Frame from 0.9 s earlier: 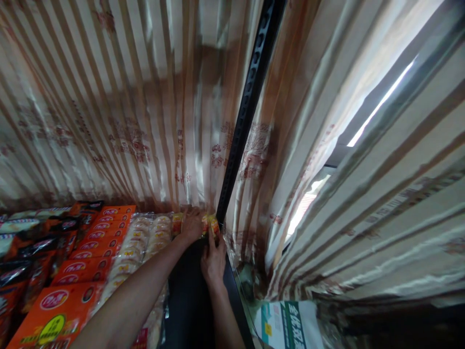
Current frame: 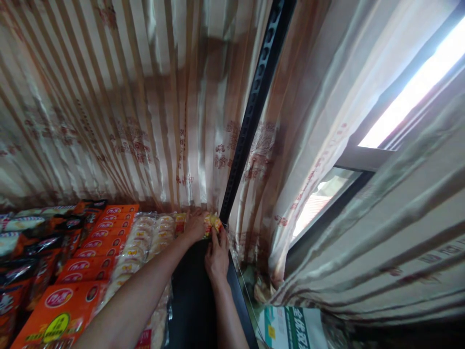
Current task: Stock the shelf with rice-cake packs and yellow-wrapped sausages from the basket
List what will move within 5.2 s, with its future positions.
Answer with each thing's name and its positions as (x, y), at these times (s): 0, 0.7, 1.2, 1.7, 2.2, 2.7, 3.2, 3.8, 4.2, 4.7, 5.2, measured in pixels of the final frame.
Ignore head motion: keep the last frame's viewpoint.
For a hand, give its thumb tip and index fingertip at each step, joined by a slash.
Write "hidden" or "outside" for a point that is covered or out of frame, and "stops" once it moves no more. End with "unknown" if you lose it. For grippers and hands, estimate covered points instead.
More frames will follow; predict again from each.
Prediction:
left hand: (206, 223)/(210, 215) (206, 222)/(209, 215) (206, 223)/(208, 215) (206, 223)/(209, 216) (205, 224)/(209, 215) (204, 224)/(207, 215) (204, 225)/(207, 214) (202, 223)/(204, 215) (208, 233)/(210, 229) (198, 246)/(200, 238) (204, 240)/(208, 227)

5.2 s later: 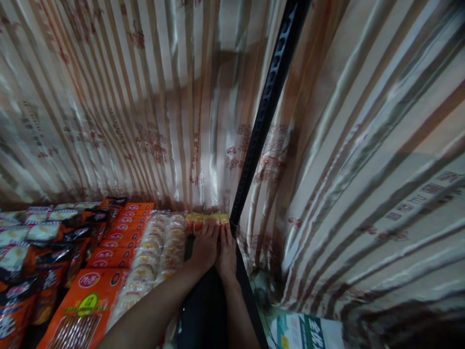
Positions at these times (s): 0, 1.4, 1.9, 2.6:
left hand: (215, 239)/(219, 226) (214, 245)/(216, 235) (205, 250)/(201, 232) (206, 251)/(201, 234)
right hand: (222, 244)/(222, 225) (226, 244)/(226, 228) (223, 247)/(216, 231) (222, 245)/(215, 232)

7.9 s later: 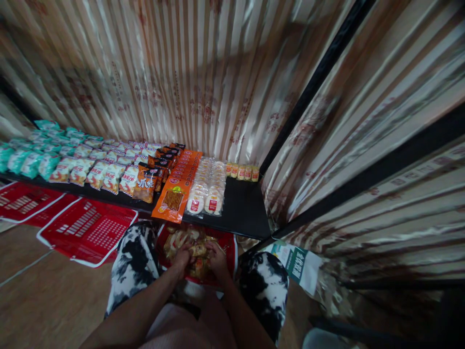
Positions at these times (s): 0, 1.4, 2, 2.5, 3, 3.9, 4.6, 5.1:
yellow-wrapped sausage pack: hidden (205, 253) (208, 256) (207, 254) (210, 249) (216, 242) (231, 230) (236, 217)
left hand: (195, 251)/(195, 244) (199, 249)/(203, 256) (210, 256)/(207, 259) (203, 247)/(204, 251) (204, 243)/(203, 242) (217, 237)/(215, 233) (227, 230)/(227, 230) (231, 221)/(234, 218)
right hand: (210, 252)/(206, 242) (212, 244)/(208, 240) (213, 243)/(209, 244) (216, 244)/(209, 248) (217, 245)/(213, 249) (218, 245)/(215, 241) (233, 234)/(231, 230) (239, 222)/(238, 218)

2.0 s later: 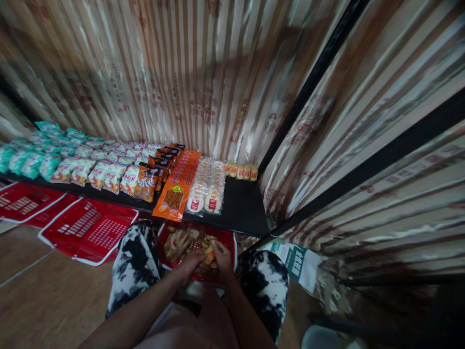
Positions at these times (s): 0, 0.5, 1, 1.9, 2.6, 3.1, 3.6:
yellow-wrapped sausage pack: (209, 254) (208, 252) (210, 246) (216, 240) (230, 227) (236, 215) (240, 204)
left hand: (210, 253)/(207, 257) (204, 245)/(204, 249) (205, 241)/(203, 240) (217, 235)/(215, 231) (227, 228)/(227, 227) (230, 219)/(233, 216) (236, 212)/(239, 204)
right hand: (213, 241)/(209, 242) (216, 241)/(210, 246) (218, 242)/(213, 247) (219, 242)/(216, 239) (233, 231)/(230, 228) (239, 219)/(237, 216) (243, 207)/(242, 204)

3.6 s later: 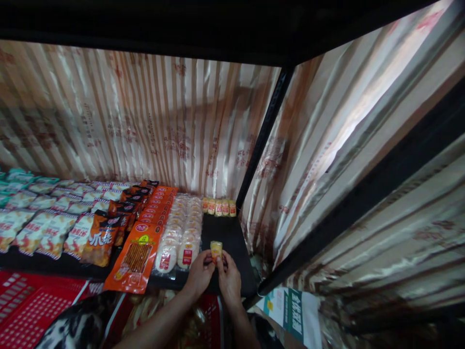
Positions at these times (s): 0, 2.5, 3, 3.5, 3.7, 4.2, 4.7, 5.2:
yellow-wrapped sausage pack: (217, 252) (238, 211) stops
left hand: (212, 265)/(216, 254) (233, 219)/(237, 216) unknown
right hand: (220, 257)/(220, 251) (234, 223)/(238, 215) (234, 224)/(236, 217) unknown

